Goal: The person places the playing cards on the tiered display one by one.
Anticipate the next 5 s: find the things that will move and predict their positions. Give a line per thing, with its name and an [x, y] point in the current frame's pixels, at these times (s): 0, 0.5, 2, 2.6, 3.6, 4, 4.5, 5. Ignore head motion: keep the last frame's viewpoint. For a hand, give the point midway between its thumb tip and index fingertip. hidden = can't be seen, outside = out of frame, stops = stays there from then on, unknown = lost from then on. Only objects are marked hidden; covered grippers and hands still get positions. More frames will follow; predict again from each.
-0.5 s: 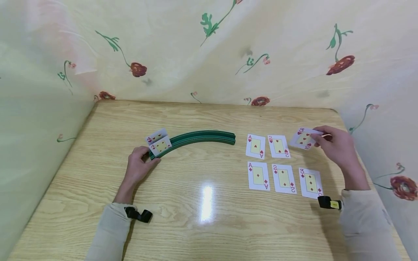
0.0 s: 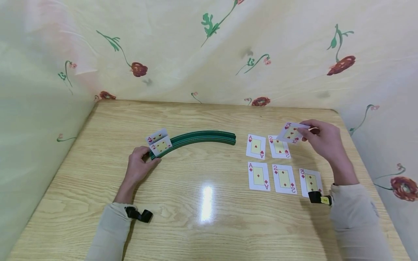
three of hearts playing card: [293, 133] [280, 131] [231, 123] [210, 123] [186, 128] [183, 130] stops
right hand: [307, 127] [294, 125] [242, 117] [219, 117] [194, 123] [190, 124] stops

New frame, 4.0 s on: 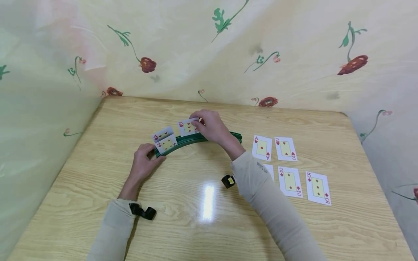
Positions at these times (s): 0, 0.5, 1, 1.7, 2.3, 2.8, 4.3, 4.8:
right hand: [197, 121] [195, 122] [196, 124] [210, 120] [250, 128] [280, 140] [325, 182] [326, 190]

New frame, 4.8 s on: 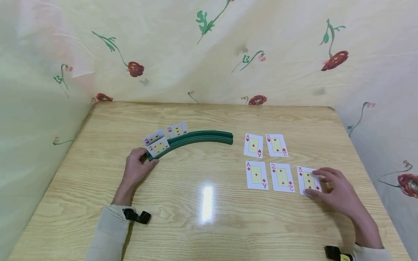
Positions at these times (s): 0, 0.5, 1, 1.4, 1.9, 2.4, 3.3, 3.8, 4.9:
three of diamonds playing card: [310, 181] [310, 181] [310, 181] [308, 179] [310, 180] [308, 179] [308, 180] [309, 179] [319, 180]
right hand: [316, 184] [312, 186] [311, 186] [310, 186] [313, 180] [314, 182] [312, 186] [313, 182] [335, 175]

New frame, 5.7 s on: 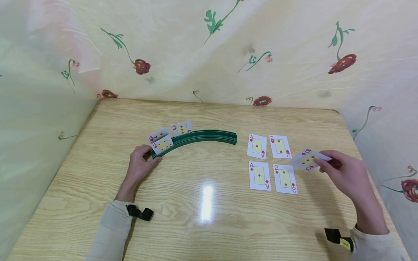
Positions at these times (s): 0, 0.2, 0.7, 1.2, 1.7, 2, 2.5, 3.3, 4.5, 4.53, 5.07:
three of diamonds playing card: [309, 160] [302, 153] [284, 144] [263, 135] [244, 130] [234, 128] [220, 127] [201, 129] [186, 135] stops
right hand: [324, 159] [318, 152] [299, 141] [277, 132] [257, 127] [248, 124] [233, 123] [212, 124] [197, 130] stops

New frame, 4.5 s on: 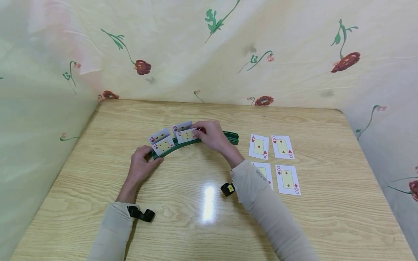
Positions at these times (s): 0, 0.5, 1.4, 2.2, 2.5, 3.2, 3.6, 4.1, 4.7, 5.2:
right hand: [198, 131] [196, 132] [212, 124] [274, 122] [287, 128] [293, 139] [289, 146] [285, 151] stops

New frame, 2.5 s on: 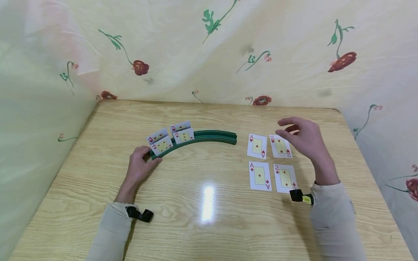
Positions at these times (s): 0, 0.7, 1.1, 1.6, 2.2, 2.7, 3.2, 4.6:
right hand: [284, 128] [291, 139] [287, 146] [283, 150] stops

